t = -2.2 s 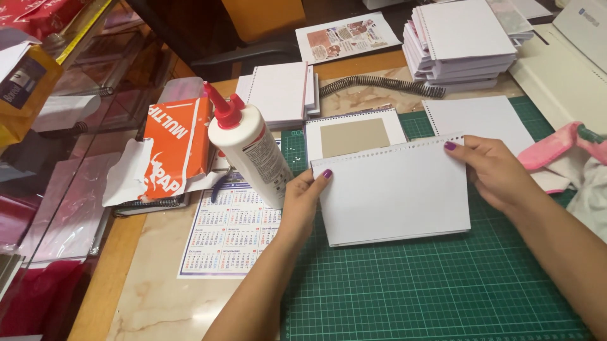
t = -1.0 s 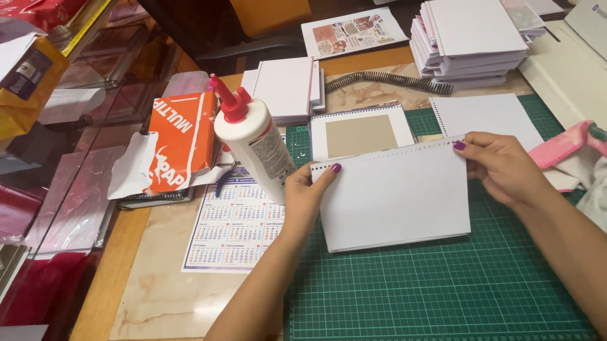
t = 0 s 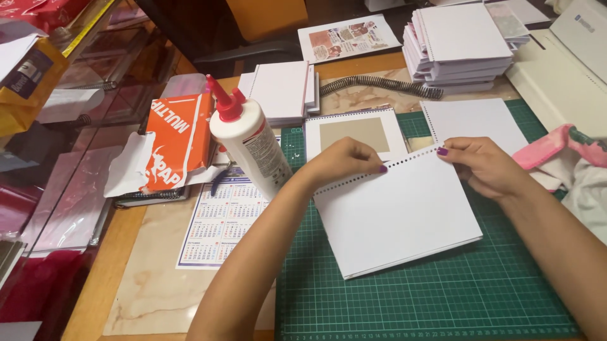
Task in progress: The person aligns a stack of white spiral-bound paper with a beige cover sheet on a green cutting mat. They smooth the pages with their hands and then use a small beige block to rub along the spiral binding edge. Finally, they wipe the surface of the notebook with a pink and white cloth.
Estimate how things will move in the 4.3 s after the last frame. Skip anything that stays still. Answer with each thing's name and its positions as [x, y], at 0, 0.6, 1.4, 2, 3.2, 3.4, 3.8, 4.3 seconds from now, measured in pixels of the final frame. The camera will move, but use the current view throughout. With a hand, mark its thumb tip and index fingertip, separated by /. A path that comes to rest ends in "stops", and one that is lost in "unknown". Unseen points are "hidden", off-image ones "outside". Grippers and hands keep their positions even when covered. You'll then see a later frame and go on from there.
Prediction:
white hole-punched notebook cover with lining sheet: [398, 210] [408, 212] [405, 213] [401, 215] [381, 232] [379, 231] [375, 241] [369, 242]
left hand: [385, 168]/[382, 176] [343, 193]/[356, 190] [334, 153]/[344, 161] [341, 140]/[327, 171] [368, 189]/[355, 202] [365, 188]/[355, 201] [364, 197]/[367, 201] [362, 198]/[355, 207]
right hand: [439, 154]/[437, 160] [449, 150]/[450, 158] [445, 151]/[447, 162] [438, 156]/[436, 165] [407, 174]/[409, 144] [415, 171]/[414, 142] [390, 197]/[369, 172] [425, 189]/[394, 162]

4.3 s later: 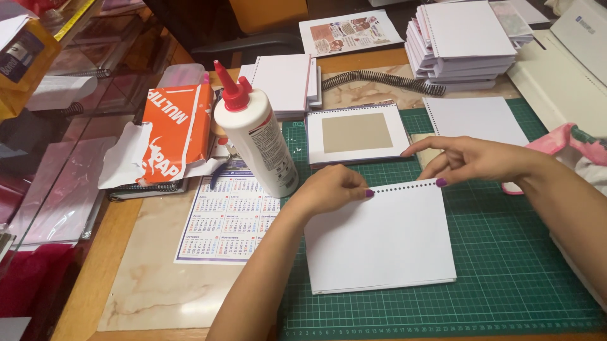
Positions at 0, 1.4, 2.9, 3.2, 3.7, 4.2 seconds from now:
white hole-punched notebook cover with lining sheet: [379, 236] [389, 237] [389, 241] stops
small beige block: [427, 152] [427, 152] [404, 152] [378, 167] [393, 156] [372, 209]
left hand: [371, 192]/[363, 202] [326, 171]/[339, 181] [365, 155]/[372, 159] [365, 160]/[372, 158] [365, 159]/[376, 153] [362, 244]/[350, 201]
right hand: [435, 184]/[403, 157] [423, 188]/[408, 175] [424, 183]/[404, 106] [382, 198]/[374, 156] [412, 158]/[406, 153] [383, 208]/[379, 205]

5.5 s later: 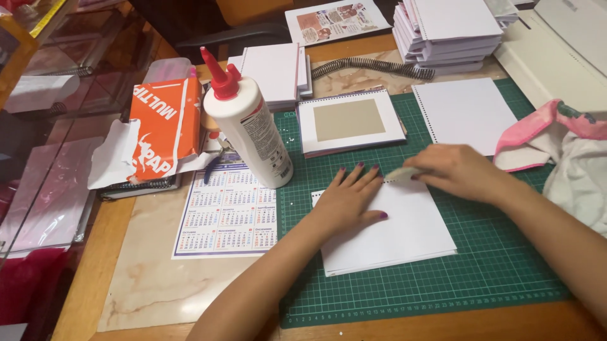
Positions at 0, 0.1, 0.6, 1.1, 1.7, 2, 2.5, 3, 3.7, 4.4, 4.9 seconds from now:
small beige block: [402, 174] [400, 182] [399, 184] [410, 199] [391, 207] [391, 199] [381, 194] [417, 243] [399, 193] [409, 230] [422, 223]
left hand: [388, 215]/[383, 176] [388, 217]/[383, 178] [388, 216]/[381, 181] [389, 215]/[380, 179] [372, 223]/[364, 182] [371, 223]/[364, 182] [370, 224]/[364, 181] [370, 226]/[365, 179] [388, 185]/[404, 180] [393, 182]/[410, 178] [393, 181]/[412, 177]
right hand: [418, 178]/[406, 166] [416, 184]/[405, 175] [416, 186]/[403, 176] [428, 201]/[414, 192] [405, 217]/[392, 207] [406, 201]/[394, 196] [396, 197]/[383, 191] [431, 237]/[412, 239] [416, 196]/[400, 190] [421, 234]/[409, 227] [436, 225]/[426, 218]

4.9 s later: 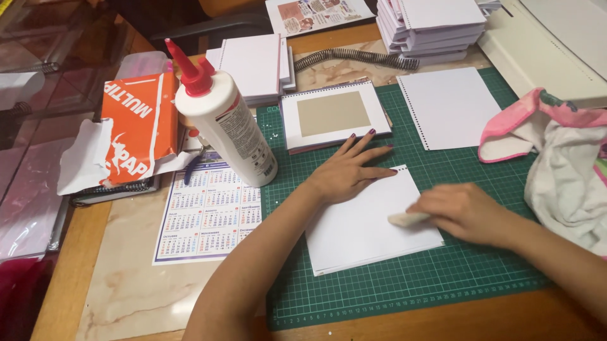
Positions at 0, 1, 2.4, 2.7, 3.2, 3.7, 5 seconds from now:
small beige block: [409, 219] [379, 199] [441, 210] [450, 208] [453, 207] [457, 192] [342, 213]
left hand: [378, 177]/[397, 172] [376, 181]/[394, 174] [379, 178]/[396, 173] [378, 178]/[396, 173] [379, 178]/[397, 172] [379, 178]/[399, 173] [317, 197]/[326, 184]
right hand: [423, 220]/[412, 214] [396, 198]/[376, 196] [447, 216]/[431, 240] [451, 216]/[438, 237] [451, 220]/[442, 238] [469, 182]/[444, 191] [356, 216]/[342, 213]

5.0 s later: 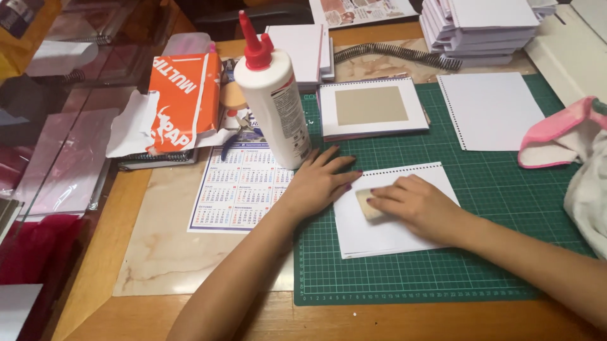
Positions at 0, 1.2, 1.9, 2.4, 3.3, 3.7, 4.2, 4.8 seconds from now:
small beige block: [373, 204] [422, 194] [379, 166] [401, 165] [415, 200] [368, 198] [406, 214] [396, 202]
left hand: [348, 186]/[358, 175] [493, 269]/[473, 217] [485, 247]/[461, 222] [415, 223]/[427, 187] [492, 270]/[470, 221] [494, 276]/[469, 228] [496, 280]/[473, 227] [494, 278]/[467, 228]
right hand: [387, 208]/[373, 204] [423, 215]/[410, 207] [379, 182]/[362, 175] [413, 168]/[402, 158] [414, 218]/[410, 218] [364, 207]/[371, 210] [395, 226]/[398, 227] [398, 215]/[384, 212]

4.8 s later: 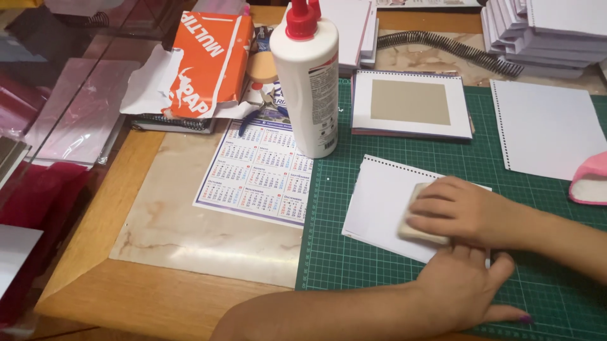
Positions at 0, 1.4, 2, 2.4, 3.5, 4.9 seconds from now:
small beige block: [426, 215] [380, 187] [373, 201] [410, 192] [385, 214] [389, 224]
left hand: [522, 319]/[498, 256] [523, 317]/[493, 259] [523, 319]/[504, 249] [518, 297]/[486, 257] [477, 303]/[444, 258] [380, 193]/[393, 175]
right hand: [426, 230]/[411, 223] [391, 204]/[365, 197] [387, 216]/[360, 212] [425, 211]/[396, 200] [394, 233]/[371, 238] [390, 232]/[375, 237]

